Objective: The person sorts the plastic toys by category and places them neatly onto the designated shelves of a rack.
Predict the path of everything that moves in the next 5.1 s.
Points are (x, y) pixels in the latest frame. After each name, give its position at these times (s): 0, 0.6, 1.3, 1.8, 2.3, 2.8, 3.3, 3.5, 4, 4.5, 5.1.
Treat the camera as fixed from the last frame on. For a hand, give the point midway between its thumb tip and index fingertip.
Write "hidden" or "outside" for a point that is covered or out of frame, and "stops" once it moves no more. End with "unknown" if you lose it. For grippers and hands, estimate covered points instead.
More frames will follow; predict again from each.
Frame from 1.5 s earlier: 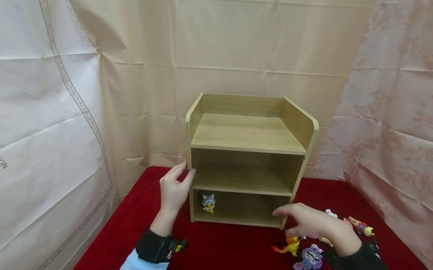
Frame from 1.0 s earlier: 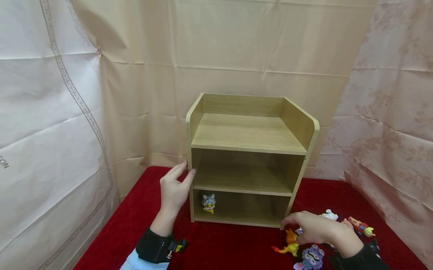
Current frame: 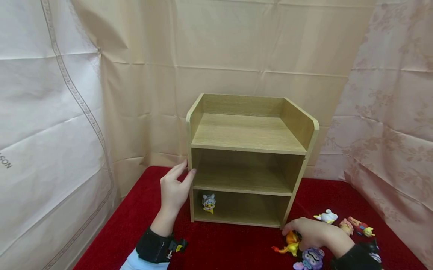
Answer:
orange and yellow Pikachu figurine: (292, 242) (292, 242) (287, 240) (284, 240) (281, 236) (277, 229) (270, 221) (268, 220) (256, 216) (242, 213) (234, 208)
right hand: (294, 242) (294, 243) (287, 243) (284, 242) (280, 238) (275, 230) (269, 222) (266, 221) (255, 217) (241, 215) (232, 210)

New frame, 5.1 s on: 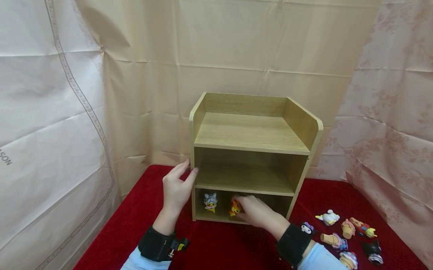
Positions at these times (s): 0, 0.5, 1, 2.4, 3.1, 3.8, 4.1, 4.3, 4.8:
orange and yellow Pikachu figurine: (235, 208) (233, 205) (230, 204) stops
right hand: (234, 210) (232, 205) (228, 205) (224, 209) (225, 207) (233, 209) (238, 212) (241, 213) (256, 211)

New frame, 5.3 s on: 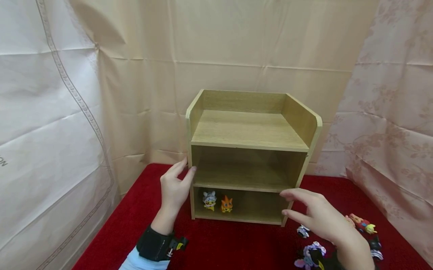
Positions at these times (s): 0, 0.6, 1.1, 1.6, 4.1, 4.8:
right hand: (282, 205) (314, 197) (321, 198) (325, 205) (320, 218) (319, 215)

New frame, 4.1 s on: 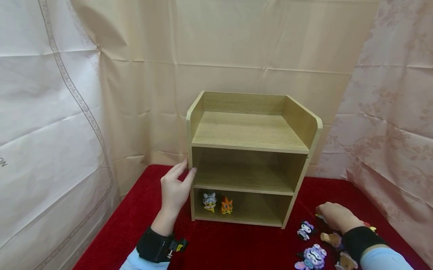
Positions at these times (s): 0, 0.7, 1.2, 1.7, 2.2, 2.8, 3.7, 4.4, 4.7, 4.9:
white and yellow Pikachu figurine: (321, 217) (320, 216) (323, 213) (325, 210) (324, 207) (322, 208) (314, 213) (301, 219) (296, 220) (290, 220)
right hand: (321, 220) (320, 217) (322, 214) (327, 213) (324, 211) (320, 212) (312, 219) (300, 223) (295, 223) (290, 223)

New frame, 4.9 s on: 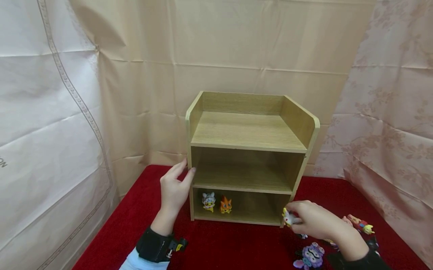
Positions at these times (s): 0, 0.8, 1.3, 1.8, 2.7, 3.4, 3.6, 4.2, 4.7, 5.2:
white and yellow Pikachu figurine: (289, 218) (274, 218) (264, 215) (258, 212) (251, 207) stops
right hand: (288, 221) (275, 221) (264, 218) (260, 214) (254, 205) (252, 203) stops

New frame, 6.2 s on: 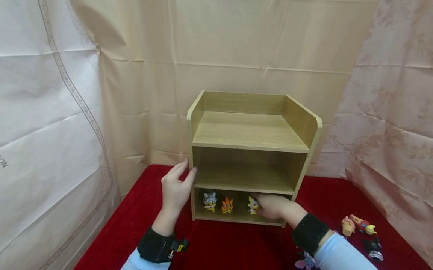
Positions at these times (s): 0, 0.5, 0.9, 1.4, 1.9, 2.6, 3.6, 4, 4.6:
right hand: (254, 202) (254, 202) (256, 205) (264, 209) (279, 208) (310, 202) (314, 209) (308, 213) (305, 220)

